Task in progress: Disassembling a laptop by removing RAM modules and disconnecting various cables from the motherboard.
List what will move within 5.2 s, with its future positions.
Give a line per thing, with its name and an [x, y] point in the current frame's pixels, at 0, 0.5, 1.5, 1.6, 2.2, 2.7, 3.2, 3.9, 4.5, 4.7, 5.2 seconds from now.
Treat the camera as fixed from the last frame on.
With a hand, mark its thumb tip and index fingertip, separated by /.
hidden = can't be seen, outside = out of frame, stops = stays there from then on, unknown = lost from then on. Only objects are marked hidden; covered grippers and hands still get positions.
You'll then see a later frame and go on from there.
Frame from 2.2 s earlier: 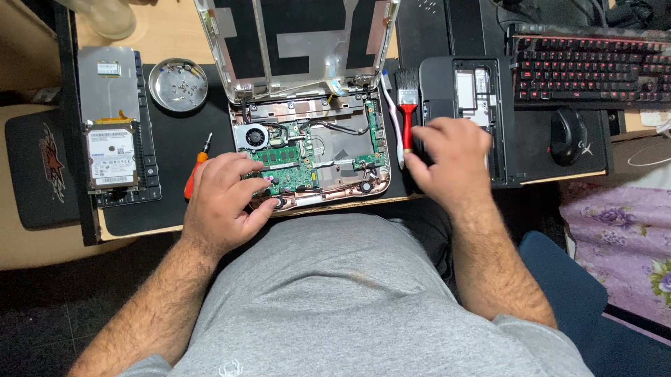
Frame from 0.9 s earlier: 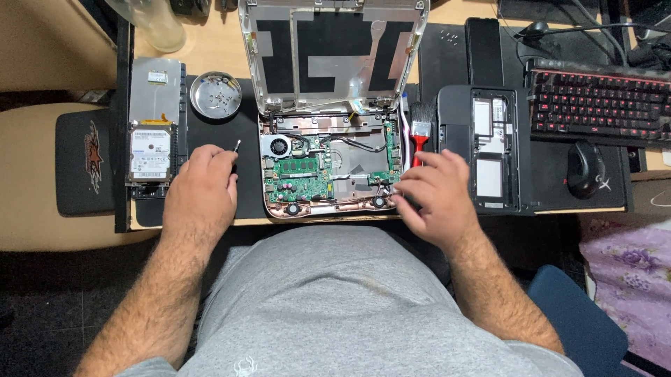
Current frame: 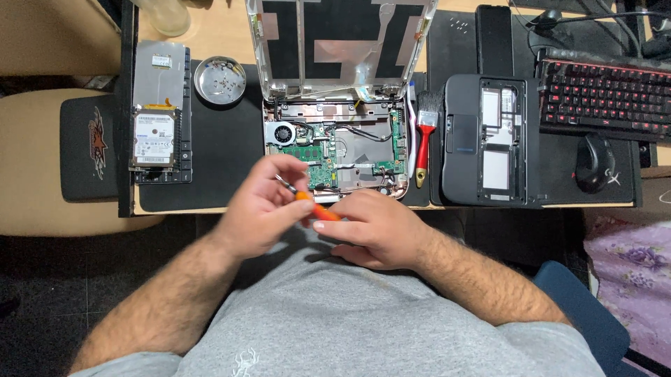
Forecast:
orange-handled screwdriver: [312, 205] [366, 205] [432, 104] [427, 97] [413, 93] [408, 88] [406, 86] [409, 84] [408, 86] [405, 83] [409, 88]
left hand: [307, 205]/[303, 165] [316, 201]/[311, 183] [373, 175]/[380, 153] [376, 171]/[379, 157] [368, 161]/[371, 162] [377, 167]/[374, 159] [375, 172]/[376, 159] [376, 171]/[374, 161] [374, 168]/[374, 162] [376, 175]/[374, 161] [375, 173]/[375, 156]
right hand: [332, 248]/[317, 227] [366, 223]/[361, 214] [426, 104]/[444, 86] [426, 101]/[437, 83] [418, 98]/[426, 83] [412, 92]/[415, 76] [421, 83]/[418, 67] [427, 89]/[426, 65] [433, 97]/[417, 76] [431, 97]/[416, 66] [422, 91]/[421, 75]

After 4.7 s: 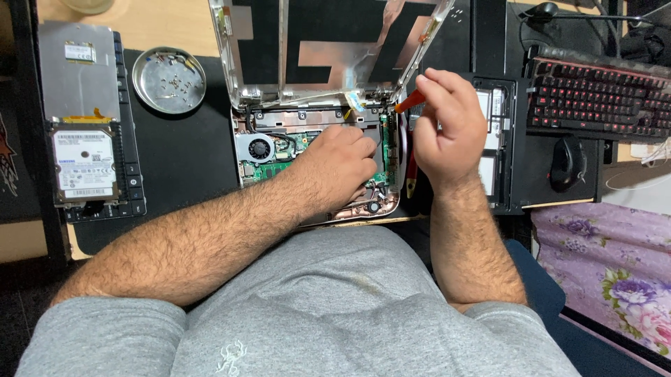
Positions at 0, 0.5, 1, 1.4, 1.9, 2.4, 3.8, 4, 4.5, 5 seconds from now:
orange-handled screwdriver: [409, 103] [412, 108] [411, 109] [412, 105] [410, 108] [415, 104] [415, 107] [413, 106] [416, 108] [422, 141]
right hand: [432, 114]/[419, 79] [423, 107]/[423, 89] [408, 110]/[421, 89] [409, 105]/[420, 76] [413, 103]/[416, 87] [421, 105]/[427, 74] [423, 107]/[423, 89] [420, 107]/[419, 91] [427, 109]/[425, 93] [430, 139]/[434, 126]

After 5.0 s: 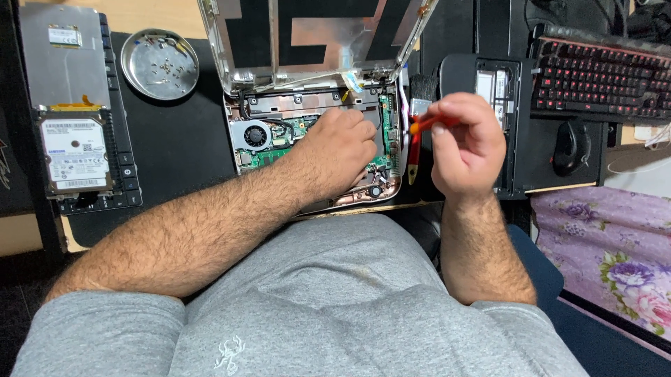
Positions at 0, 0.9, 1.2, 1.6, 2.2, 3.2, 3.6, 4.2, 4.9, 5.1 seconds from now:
orange-handled screwdriver: [426, 125] [414, 159] [416, 162] [410, 166] [408, 166] [403, 185] [413, 171] [405, 165] stops
left hand: [364, 166]/[362, 151] [365, 173]/[366, 154] [366, 175]/[368, 159] [368, 176]/[369, 164] [366, 179]/[371, 164] [367, 179]/[371, 165] [363, 170]/[366, 156] stops
right hand: [434, 123]/[439, 109] [421, 159]/[422, 151] [419, 157]/[427, 156] [404, 167]/[402, 160] [399, 167]/[401, 161] [389, 194]/[388, 177] [398, 174]/[402, 163] [390, 161]/[395, 153] stops

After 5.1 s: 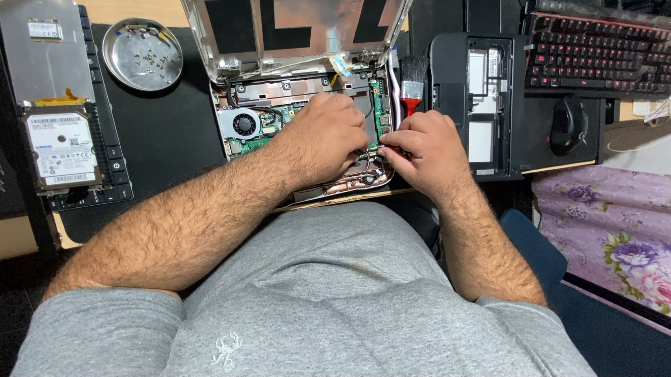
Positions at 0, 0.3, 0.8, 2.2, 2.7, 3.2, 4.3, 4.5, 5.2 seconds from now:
left hand: [358, 155]/[358, 146] [357, 156]/[359, 145] [357, 157]/[359, 148] [357, 159]/[355, 153] [360, 159]/[357, 154] [362, 158]/[355, 153] [368, 148]/[360, 145] [369, 148]/[362, 144] [359, 154]/[355, 150]

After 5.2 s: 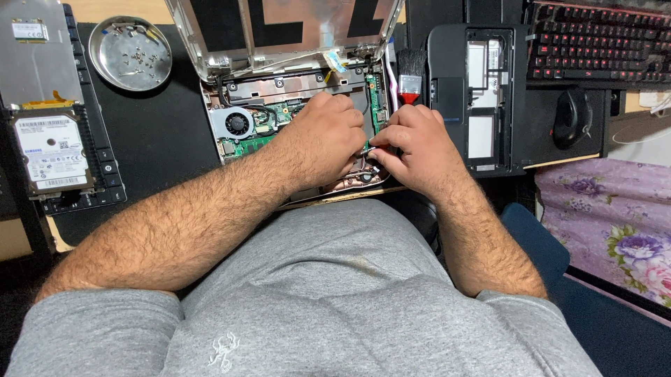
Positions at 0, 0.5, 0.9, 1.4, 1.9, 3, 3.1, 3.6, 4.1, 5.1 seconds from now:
orange-handled screwdriver: [386, 150] [384, 147] [386, 147] [384, 144] [384, 142] [398, 162] [390, 170] [397, 175] [410, 175] [406, 183]
left hand: [355, 152]/[352, 147] [354, 152]/[351, 147] [354, 152]/[349, 147] [354, 153]/[350, 147] [355, 154]/[351, 146] [367, 150]/[354, 147] [367, 150]/[355, 147] [363, 158]/[358, 147] [363, 163]/[362, 154] [361, 182]/[353, 176]
right hand: [374, 151]/[377, 143] [373, 151]/[377, 143] [371, 148]/[375, 140] [368, 150]/[374, 139] [367, 147]/[377, 137] [374, 163]/[385, 156] [369, 171]/[379, 166] [375, 172]/[382, 174] [390, 170]/[396, 175] [388, 191]/[398, 189]

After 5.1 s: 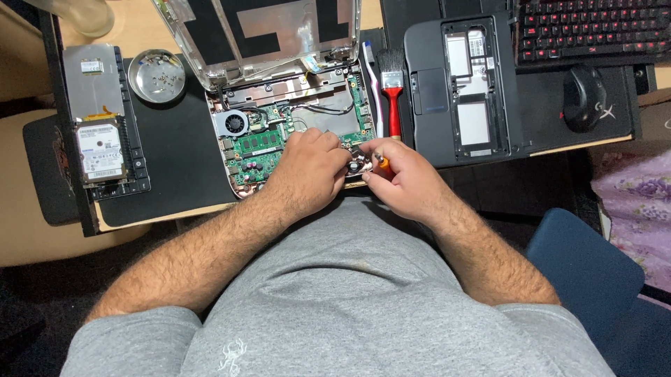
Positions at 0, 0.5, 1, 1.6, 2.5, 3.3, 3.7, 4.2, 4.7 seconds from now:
orange-handled screwdriver: [385, 165] [390, 167] [384, 157] [381, 160] [389, 163] [390, 143] [401, 144] [399, 138] [362, 142]
left hand: [346, 169]/[339, 165] [353, 182]/[349, 174] [342, 183]/[341, 167] [349, 195]/[352, 173] [350, 200]/[360, 182] [334, 157]/[333, 140] [346, 142]/[336, 143] [340, 149]/[339, 144] [332, 154]/[329, 150]
right hand: [368, 174]/[377, 171] [373, 181]/[374, 168] [366, 168]/[374, 163] [362, 169]/[370, 165] [364, 179]/[377, 169] [389, 151]/[383, 121] [397, 150]/[409, 140] [394, 140]/[402, 131] [355, 142]/[355, 127]

